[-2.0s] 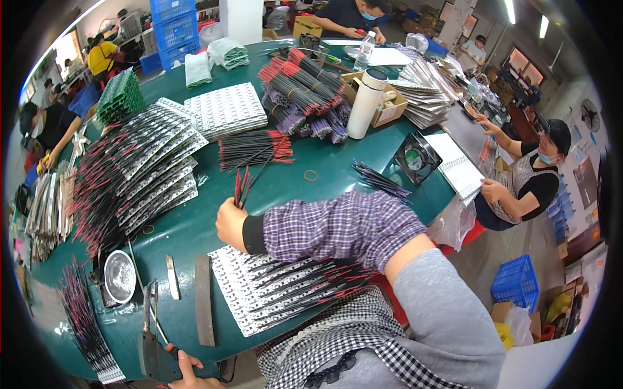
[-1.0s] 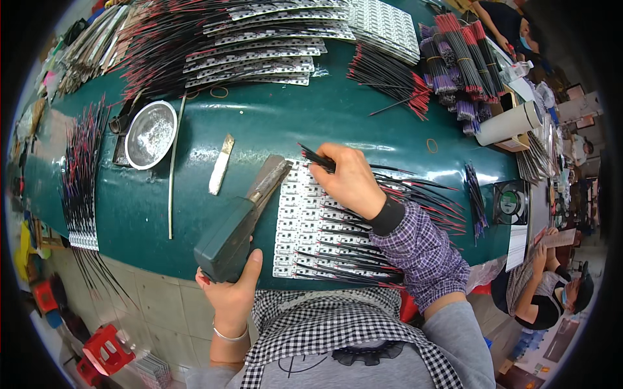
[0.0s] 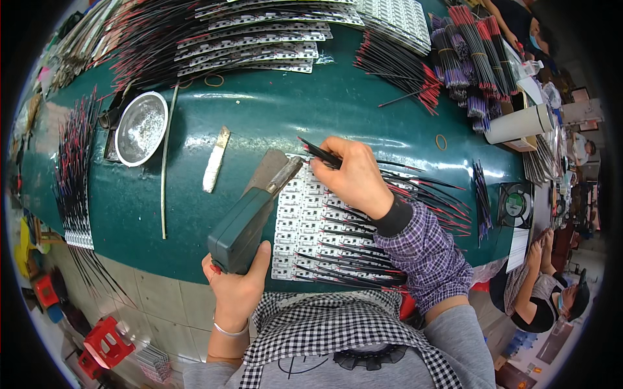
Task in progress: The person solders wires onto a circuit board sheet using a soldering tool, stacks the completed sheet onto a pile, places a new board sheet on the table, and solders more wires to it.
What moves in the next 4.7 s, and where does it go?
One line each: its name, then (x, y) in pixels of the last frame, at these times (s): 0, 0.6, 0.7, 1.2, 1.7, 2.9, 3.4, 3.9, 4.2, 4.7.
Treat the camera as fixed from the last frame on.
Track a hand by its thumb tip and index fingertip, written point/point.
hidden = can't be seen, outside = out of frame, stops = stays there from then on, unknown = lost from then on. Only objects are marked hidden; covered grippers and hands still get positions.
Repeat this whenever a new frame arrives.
dark green soldering gun: (243, 224) (235, 230) (238, 229) (245, 229) (241, 227) (148, 252) (223, 245) (244, 238) (237, 243) (239, 243)
bunch of black and red wires: (327, 154) (327, 149) (328, 146) (327, 146) (327, 147) (348, 137) (327, 168) (327, 167) (327, 167) (329, 163)
left hand: (265, 246)/(255, 238) (259, 249)/(248, 242) (259, 248)/(248, 241) (264, 251)/(252, 243) (263, 247)/(251, 238) (182, 258)/(156, 239) (249, 264)/(234, 246) (263, 258)/(252, 248) (259, 261)/(247, 252) (259, 262)/(248, 249)

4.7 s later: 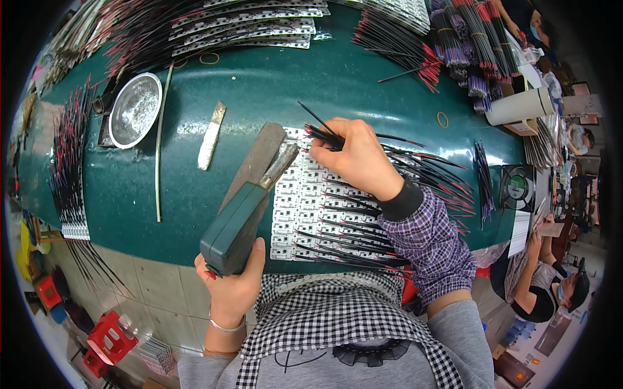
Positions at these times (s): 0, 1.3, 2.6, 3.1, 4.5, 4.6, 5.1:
dark green soldering gun: (237, 223) (217, 230) (240, 230) (231, 233) (216, 244) (217, 248) (234, 244)
bunch of black and red wires: (328, 138) (330, 161) (325, 160) (324, 156) (345, 175) (339, 168) (328, 170)
left hand: (257, 243)/(245, 229) (244, 248)/(227, 229) (261, 249)/(250, 243) (256, 252)/(243, 244) (246, 259)/(227, 240) (247, 263)/(230, 245) (256, 264)/(238, 243)
right hand: (318, 148)/(324, 145) (321, 162)/(323, 153) (316, 165)/(321, 157) (316, 162)/(320, 155) (341, 185)/(336, 171) (326, 177)/(328, 168) (318, 175)/(323, 169)

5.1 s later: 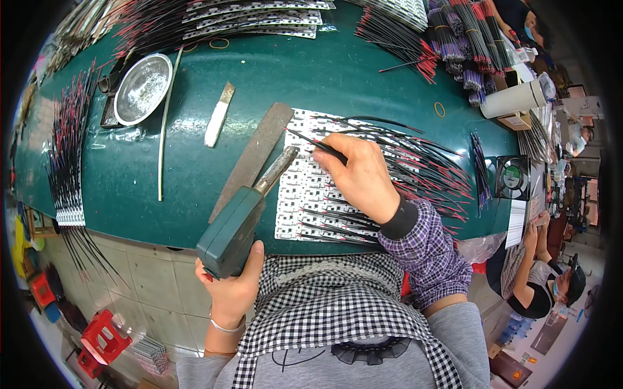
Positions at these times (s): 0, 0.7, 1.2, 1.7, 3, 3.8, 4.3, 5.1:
dark green soldering gun: (234, 226) (245, 223) (238, 229) (243, 227) (238, 236) (243, 235) (238, 238) (236, 239)
bunch of black and red wires: (331, 152) (327, 150) (328, 144) (328, 142) (328, 164) stops
left hand: (257, 248)/(239, 225) (264, 242)/(254, 237) (259, 246)/(248, 240) (264, 245)/(253, 242) (258, 257)/(243, 236) (264, 253)/(255, 248) (260, 256)/(251, 248) (260, 256)/(248, 247)
right hand: (321, 156)/(325, 151) (320, 156)/(327, 156) (323, 149)/(328, 147) (321, 151)/(323, 146) (321, 170)/(325, 164) stops

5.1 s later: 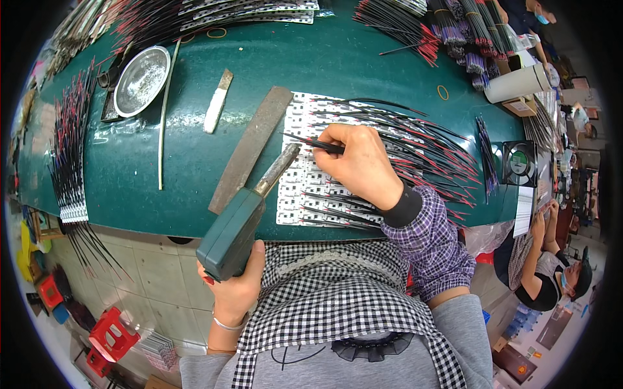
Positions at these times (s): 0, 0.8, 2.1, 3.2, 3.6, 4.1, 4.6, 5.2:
dark green soldering gun: (234, 228) (238, 229) (229, 244) (233, 245) (243, 244) (223, 252) (219, 252) (230, 251)
bunch of black and red wires: (329, 147) (331, 141) (334, 162) (330, 160) (330, 154) (330, 156) (335, 170) (332, 170)
left hand: (258, 245)/(245, 236) (260, 246)/(249, 239) (255, 261)/(236, 240) (259, 257)/(246, 250) (265, 258)/(256, 252) (251, 263)/(237, 247) (248, 263)/(232, 247) (254, 266)/(237, 247)
right hand: (323, 152)/(324, 148) (323, 149)/(325, 143) (324, 165)/(323, 158) (323, 166)/(324, 161) (320, 161)/(323, 155) (323, 163)/(326, 154) (325, 176)/(328, 168) (321, 175)/(323, 169)

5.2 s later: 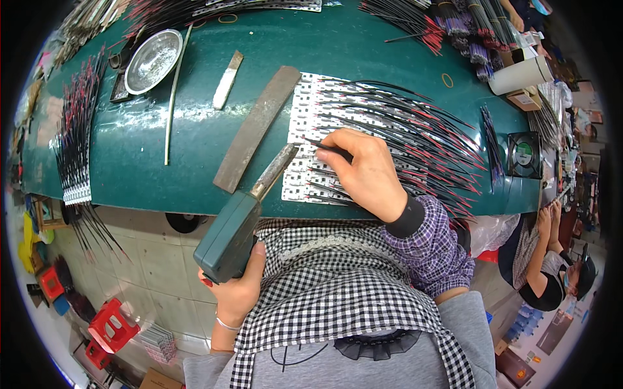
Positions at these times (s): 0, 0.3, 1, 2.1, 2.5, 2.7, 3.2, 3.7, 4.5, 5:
dark green soldering gun: (231, 231) (235, 231) (238, 234) (216, 243) (206, 236) (202, 230) (194, 219) (169, 217) (155, 218) (134, 214)
white circuit board sheet with wires: (349, 140) (349, 140) (349, 140) (349, 140) (349, 140) (349, 140) (349, 140) (349, 140) (364, 157) outside
left hand: (255, 249)/(238, 228) (257, 249)/(241, 230) (264, 247)/(254, 241) (248, 253)/(230, 237) (243, 249)/(213, 223) (239, 244)/(214, 223) (229, 230)/(201, 209) (205, 223)/(182, 208) (191, 224)/(173, 211) (166, 217)/(147, 205)
right hand: (324, 155)/(327, 150) (322, 155)/(325, 153) (324, 155)/(328, 154) (325, 149)/(328, 148) (322, 150)/(324, 143) (350, 154)/(350, 152) (406, 40)/(398, 19) (357, 88)/(350, 60) (383, 133)/(380, 98) outside

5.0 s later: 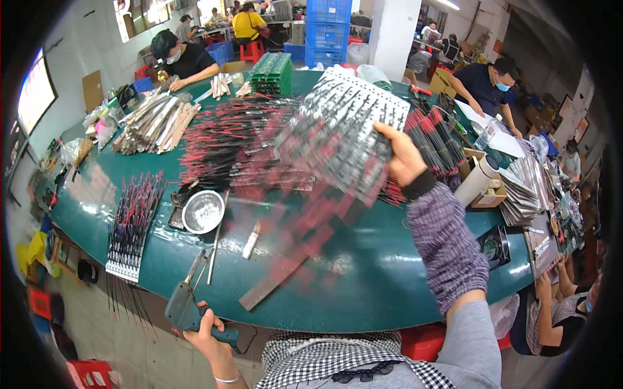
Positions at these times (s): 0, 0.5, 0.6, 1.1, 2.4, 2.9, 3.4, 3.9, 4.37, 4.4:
dark green soldering gun: (184, 304) (175, 318) (177, 311) (182, 300) (197, 287) (191, 295) (185, 301) stops
white circuit board sheet with wires: (343, 131) (290, 123) (300, 123) (282, 125) (283, 122) (272, 119) stops
bare white circuit board sheet: (362, 132) (362, 132) (362, 132) (362, 132) (362, 132) (362, 132) (358, 131) (358, 125) (383, 106) (382, 110)
left hand: (207, 313)/(194, 303) (200, 321)/(190, 315) (201, 317)/(190, 311) (210, 307)/(197, 299) (222, 295)/(216, 293) (219, 302)/(215, 301) (212, 306)/(201, 299) (209, 305)/(195, 299) (216, 306)/(205, 301) (216, 305)/(205, 301)
right hand: (370, 126)/(364, 122) (315, 132)/(318, 152) (345, 123)/(346, 137) (311, 126)/(317, 124) (314, 131)/(316, 135) (292, 139)/(308, 135) (344, 153)/(344, 140) (357, 142)/(354, 137) (403, 132)/(403, 124) (407, 135)/(408, 126)

